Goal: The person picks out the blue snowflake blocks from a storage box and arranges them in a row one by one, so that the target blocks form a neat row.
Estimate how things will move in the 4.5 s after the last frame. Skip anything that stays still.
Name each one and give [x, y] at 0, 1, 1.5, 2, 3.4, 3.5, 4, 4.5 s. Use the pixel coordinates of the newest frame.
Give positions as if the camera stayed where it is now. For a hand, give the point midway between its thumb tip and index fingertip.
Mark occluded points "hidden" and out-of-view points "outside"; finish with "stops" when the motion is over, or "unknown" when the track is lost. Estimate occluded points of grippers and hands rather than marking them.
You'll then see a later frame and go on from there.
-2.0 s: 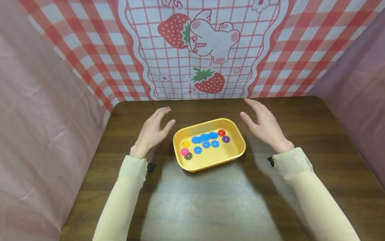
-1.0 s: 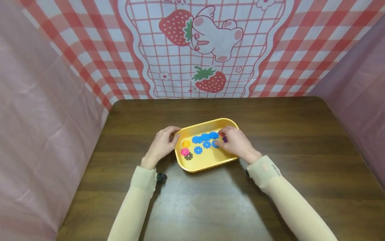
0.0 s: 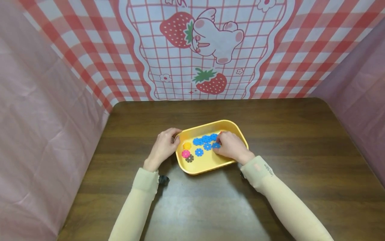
yellow plastic storage box: [212, 147] [200, 146] stops
blue snowflake block: [216, 146] [226, 142] [243, 147] [240, 153] stops
left hand: [184, 134] [174, 133] [173, 133] [173, 133] [173, 133] [173, 133] [171, 136] [170, 139]
right hand: [220, 147] [228, 144] [245, 147] [243, 153] [234, 133] [228, 132] [206, 139] [199, 146]

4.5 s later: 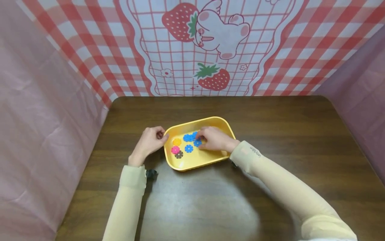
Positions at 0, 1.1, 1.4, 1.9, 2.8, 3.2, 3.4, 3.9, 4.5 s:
blue snowflake block: [197, 143] [198, 144] [200, 143] [212, 136] [252, 148] [253, 152] stops
right hand: [200, 144] [200, 146] [202, 143] [215, 137] [253, 149] [254, 152] [254, 152] [254, 153] [255, 145]

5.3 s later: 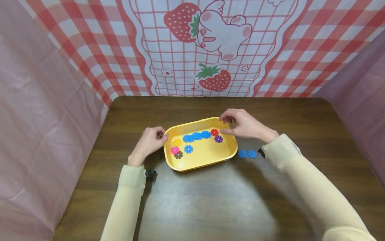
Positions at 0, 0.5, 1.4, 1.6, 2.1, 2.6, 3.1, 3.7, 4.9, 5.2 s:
blue snowflake block: [189, 149] [189, 149] [189, 149] [189, 150] [191, 151] [202, 141] [231, 134] [258, 143] [261, 153] [262, 153]
right hand: [223, 128] [201, 138] [193, 150] [194, 151] [197, 152] [206, 143] [233, 136] [261, 145] [264, 154] [264, 153]

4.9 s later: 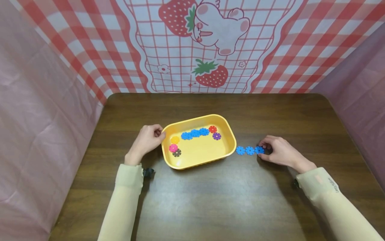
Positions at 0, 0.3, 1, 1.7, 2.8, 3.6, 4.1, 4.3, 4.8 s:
blue snowflake block: [204, 132] [204, 132] [204, 132] [204, 132] [203, 133] [203, 133] [203, 132] [205, 130] [224, 126]
right hand: [262, 151] [261, 150] [241, 128] [209, 131] [207, 134] [208, 134] [207, 133] [208, 132] [228, 129]

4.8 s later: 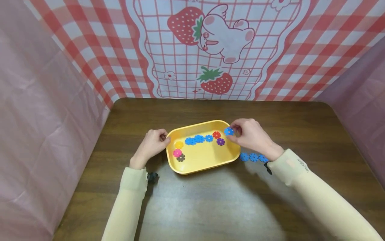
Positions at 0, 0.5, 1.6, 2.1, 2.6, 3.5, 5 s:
blue snowflake block: [229, 132] [257, 140] [273, 157] stops
right hand: [232, 134] [259, 141] [275, 158] [275, 158] [276, 158] [268, 145] [214, 135]

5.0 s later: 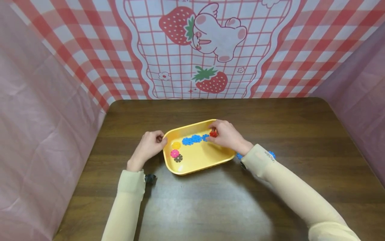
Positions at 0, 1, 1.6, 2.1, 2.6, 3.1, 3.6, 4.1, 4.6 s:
blue snowflake block: [205, 137] [206, 137] [206, 138] [207, 136] [220, 132] [241, 133] [260, 137] [276, 146] [280, 153]
right hand: [211, 134] [210, 139] [210, 140] [210, 137] [222, 133] [243, 135] [263, 138] [278, 147] [281, 154]

